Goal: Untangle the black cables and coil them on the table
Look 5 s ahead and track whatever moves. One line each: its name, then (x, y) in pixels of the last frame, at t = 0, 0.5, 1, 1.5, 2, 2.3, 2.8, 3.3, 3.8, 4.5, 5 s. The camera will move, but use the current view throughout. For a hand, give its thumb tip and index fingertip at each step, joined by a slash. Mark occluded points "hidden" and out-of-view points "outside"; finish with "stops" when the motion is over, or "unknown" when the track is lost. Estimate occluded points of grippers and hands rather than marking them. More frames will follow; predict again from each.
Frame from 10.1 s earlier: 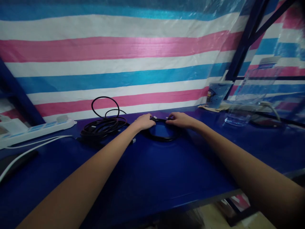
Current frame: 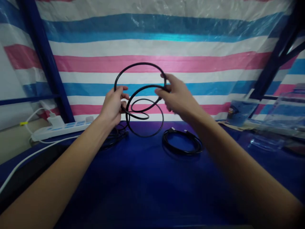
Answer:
thick black HDMI cable: (141, 99) (143, 116) (143, 121) (146, 115) (147, 120) (144, 128) (145, 131) (143, 133) (145, 126) (160, 145) (166, 138)
left hand: (125, 88)/(127, 89) (138, 118)/(136, 111) (136, 117)/(133, 119) (143, 107)/(140, 107) (142, 115)/(136, 98) (144, 117)/(143, 115) (138, 120)/(132, 127) (137, 123)/(132, 128) (138, 117)/(132, 122) unknown
right hand: (157, 90)/(157, 81) (156, 111)/(160, 99) (156, 114)/(153, 116) (156, 119)/(162, 112) (157, 116)/(153, 113) (152, 121)/(153, 120) (152, 127)/(151, 127) (148, 130)/(147, 130) (155, 124)/(152, 120) (170, 145)/(164, 141) (175, 118)/(171, 121)

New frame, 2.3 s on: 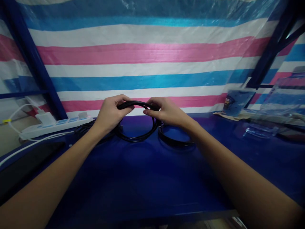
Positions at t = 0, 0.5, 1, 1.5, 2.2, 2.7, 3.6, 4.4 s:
thick black HDMI cable: (137, 120) (138, 123) (136, 125) (137, 118) (154, 137) (158, 127) (157, 168) (183, 178)
left hand: (136, 108)/(135, 106) (129, 112)/(124, 119) (129, 115)/(125, 121) (130, 109)/(123, 114) unknown
right hand: (145, 112)/(147, 112) (145, 119)/(144, 118) (141, 122)/(140, 122) (148, 115)/(145, 112) (164, 136)/(158, 133) (167, 107)/(163, 110) (181, 160)/(175, 145) (195, 160)/(195, 172)

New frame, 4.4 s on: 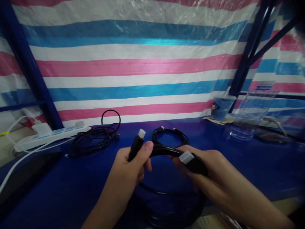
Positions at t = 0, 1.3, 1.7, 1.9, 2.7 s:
thick black HDMI cable: (167, 178) (159, 159) (171, 131) (169, 134) (170, 135)
left hand: (150, 140)/(148, 169) (150, 149)/(136, 171) (163, 127)/(159, 129) (162, 132)/(160, 130) (158, 128)/(150, 132)
right hand: (176, 163)/(177, 172) (175, 154)/(166, 154) (183, 131)/(183, 132) (180, 133)/(179, 133) (177, 127)/(181, 133)

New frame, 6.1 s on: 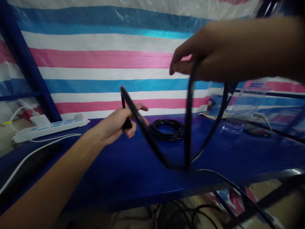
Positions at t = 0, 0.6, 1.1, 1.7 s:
thick black HDMI cable: (176, 137) (131, 140) (144, 145) (157, 155)
left hand: (145, 106)/(148, 112) (167, 98)/(170, 123) (166, 105)/(163, 98) (164, 122)/(165, 117)
right hand: (181, 60)/(178, 73) (180, 122)/(175, 125) (156, 116)/(149, 118) (156, 121)/(156, 122)

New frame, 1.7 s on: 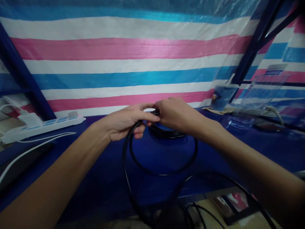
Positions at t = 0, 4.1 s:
thick black HDMI cable: (157, 156) (133, 135)
left hand: (164, 118)/(166, 112) (148, 128)/(146, 139)
right hand: (156, 117)/(156, 118) (222, 111)/(224, 108)

